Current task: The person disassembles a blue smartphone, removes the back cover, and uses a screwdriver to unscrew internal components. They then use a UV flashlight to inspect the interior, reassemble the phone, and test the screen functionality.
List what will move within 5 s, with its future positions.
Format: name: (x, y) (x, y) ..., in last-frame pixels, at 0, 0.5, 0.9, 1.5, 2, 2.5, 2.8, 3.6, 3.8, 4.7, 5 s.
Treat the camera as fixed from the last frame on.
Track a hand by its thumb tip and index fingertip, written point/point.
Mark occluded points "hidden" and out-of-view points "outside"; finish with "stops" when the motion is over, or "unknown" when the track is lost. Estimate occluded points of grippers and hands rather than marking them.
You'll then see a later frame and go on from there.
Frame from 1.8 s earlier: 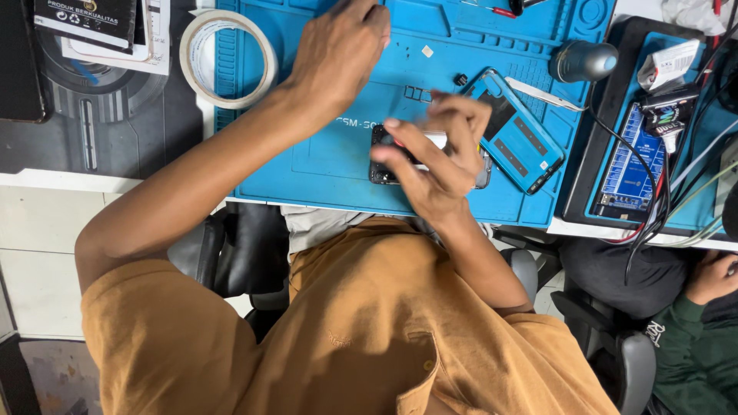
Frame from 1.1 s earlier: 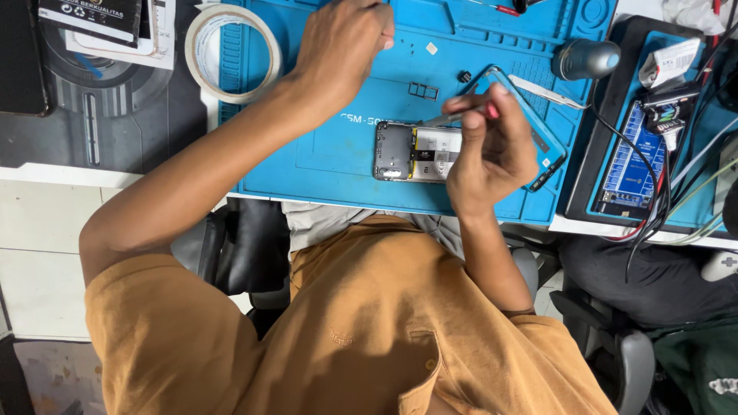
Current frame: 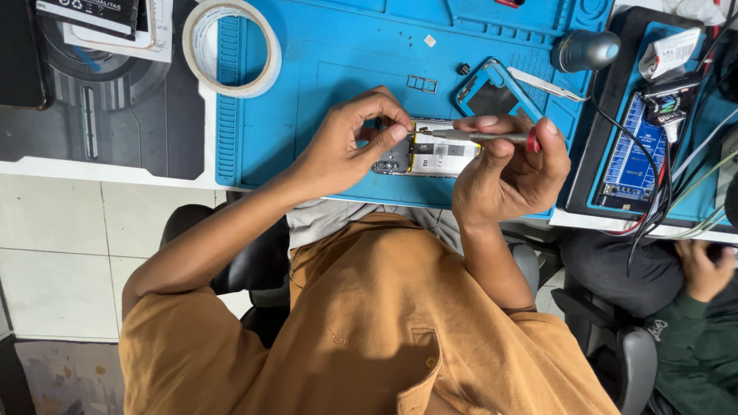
silver screwdriver with red cap: (482, 137) (472, 148) (438, 155) (401, 161) (401, 168) (394, 165) (441, 147) (434, 150) (437, 152) (402, 150) (382, 156)
left hand: (407, 131)/(407, 132) (403, 128)/(406, 132) (372, 106)/(384, 100) (375, 84)/(383, 81) (401, 49)/(399, 35) (399, 36)/(391, 35) (383, 113)/(376, 106) (378, 149)/(360, 125) (376, 149)/(358, 127) (368, 155)/(364, 137) (342, 124)/(336, 110)
right hand: (499, 146)/(546, 124) (479, 161)/(534, 149) (437, 152)/(460, 127) (396, 170)/(411, 149) (391, 177)/(401, 159) (388, 175)/(397, 158) (444, 147)/(469, 126) (440, 157)/(468, 132) (446, 159)/(479, 139) (399, 152)/(419, 128) (380, 157)/(389, 134)

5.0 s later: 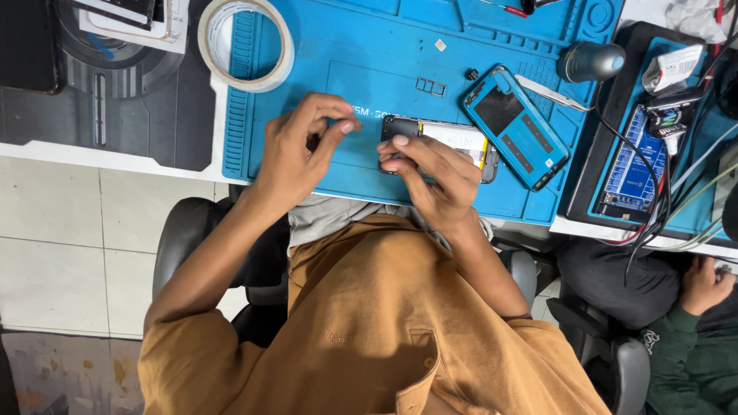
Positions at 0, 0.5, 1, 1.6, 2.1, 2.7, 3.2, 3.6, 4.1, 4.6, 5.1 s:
silver screwdriver with red cap: (390, 156) (398, 155) (396, 164) (472, 137) (473, 129) (459, 106) (486, 91) (556, 126) (544, 149) (532, 199) (533, 159)
blue phone back cover: (514, 127) (514, 127) (514, 127) (514, 127) (514, 127) (514, 127) (514, 127) (514, 127) (514, 127) (514, 127) (528, 96)
left hand: (350, 123)/(345, 109) (403, 65)/(398, 55) (420, 41)/(415, 38) (410, 132)/(405, 109) (419, 139)/(414, 120) (414, 127)/(411, 105) (382, 83)/(380, 73) (400, 87)/(405, 65) (407, 80)/(406, 70) (406, 46)/(407, 40) (416, 46)/(409, 43)
right hand: (388, 157)/(398, 134) (393, 165)/(399, 153) (388, 177)/(395, 166) (491, 141)/(525, 126) (488, 129)/(523, 105) (455, 107)/(492, 77) (494, 90)/(540, 52) (560, 121)/(610, 98) (545, 148)/(590, 126) (544, 189)/(574, 161) (545, 151)/(579, 126)

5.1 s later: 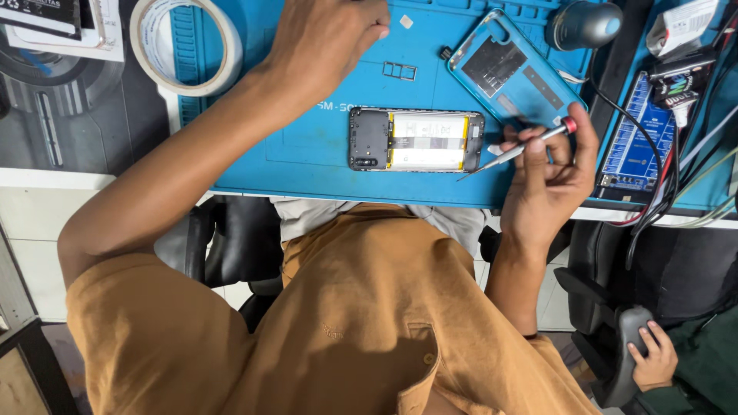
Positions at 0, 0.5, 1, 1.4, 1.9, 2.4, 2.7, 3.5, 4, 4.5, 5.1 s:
silver screwdriver with red cap: (521, 148) (530, 133) (501, 127) (496, 119) (442, 110) (417, 107) (397, 109) (375, 104) (418, 110) (408, 107) (376, 101)
left hand: (383, 31)/(375, 29) (379, 63)/(369, 57) (349, 120)/(339, 108) (346, 117)/(344, 113) (348, 123)/(340, 115) (351, 124)/(342, 118) (352, 123)/(342, 117) (355, 125)/(346, 116) (363, 120)/(355, 116) (368, 122)/(359, 120) (359, 113)/(358, 106)
right hand: (533, 140)/(573, 108) (543, 126)/(598, 97) (510, 120)/(569, 90) (509, 113)/(570, 83) (454, 109)/(491, 81) (426, 109)/(452, 81) (402, 114)/(414, 87) (387, 105)/(390, 78) (433, 115)/(462, 87) (421, 108)/(441, 80) (375, 99)/(385, 68)

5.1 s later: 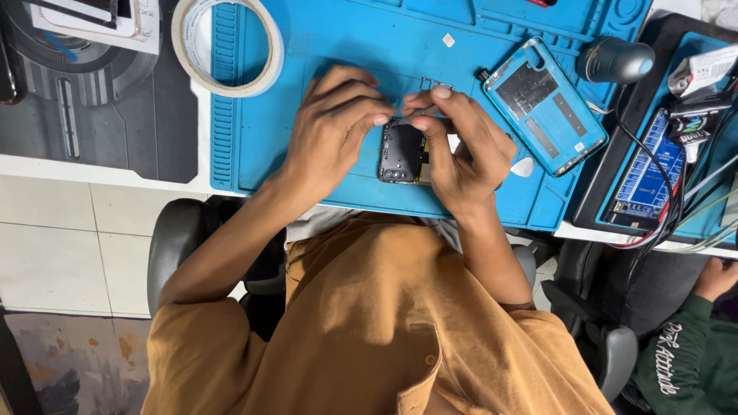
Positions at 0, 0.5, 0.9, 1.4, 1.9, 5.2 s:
silver screwdriver with red cap: (417, 114) (410, 119) (412, 119) (391, 91) (348, 32) hidden
left hand: (388, 119)/(387, 112) (381, 112)/(385, 105) (372, 107)/(379, 82) (382, 140)/(371, 82) (340, 50)/(320, 40) unknown
right hand: (413, 110)/(437, 83) (402, 125)/(421, 93) (412, 122)/(421, 93) (388, 91)/(393, 53) (481, 80)/(503, 40) unknown

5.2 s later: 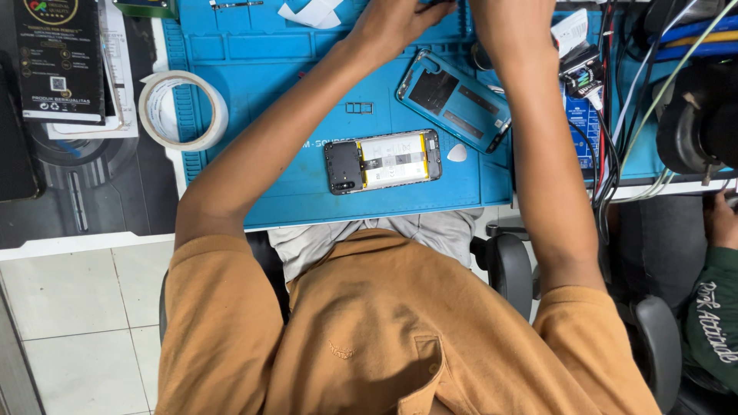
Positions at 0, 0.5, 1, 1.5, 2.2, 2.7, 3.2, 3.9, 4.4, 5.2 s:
smartphone body with exposed battery: (383, 161) (383, 161) (383, 161) (378, 166) (408, 146) (428, 133) (425, 139) (395, 138) (362, 157) (358, 151)
blue phone back cover: (454, 100) (454, 100) (443, 103) (400, 122) (417, 135) (432, 130) (428, 135) (397, 133) (365, 152) (361, 146)
black smartphone: (10, 133) (10, 133) (10, 133) (10, 133) (10, 133) (10, 133) outside outside stops

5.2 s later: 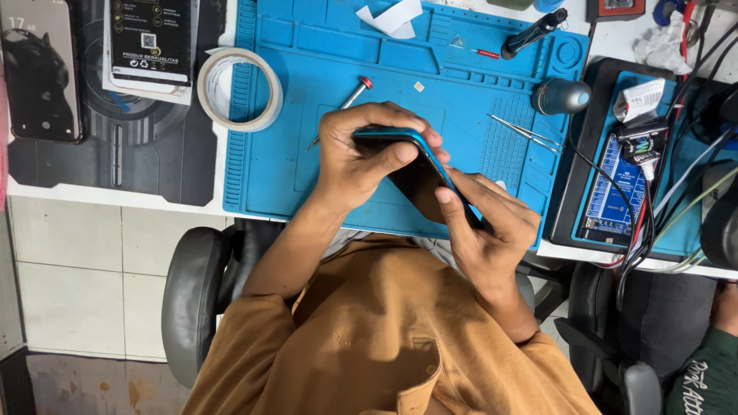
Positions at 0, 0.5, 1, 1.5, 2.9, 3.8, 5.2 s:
smartphone body with exposed battery: (417, 175) (411, 175) (405, 178) (421, 184) (432, 191) (458, 194) (459, 182)
blue phone back cover: (422, 171) (414, 172) (408, 175) (424, 181) (432, 187) (458, 191) (461, 178)
left hand: (413, 149)/(419, 131) (405, 158)/(410, 143) (396, 178)/(394, 162) (420, 177)/(416, 163) (425, 190)/(424, 178) (450, 196)/(453, 182) (409, 162)/(408, 129)
right hand: (440, 186)/(450, 166) (430, 189)/(444, 173) (429, 200)/(449, 176) (424, 187)/(437, 174) (473, 200)/(479, 187) (498, 204)/(511, 191) (475, 201)/(490, 189)

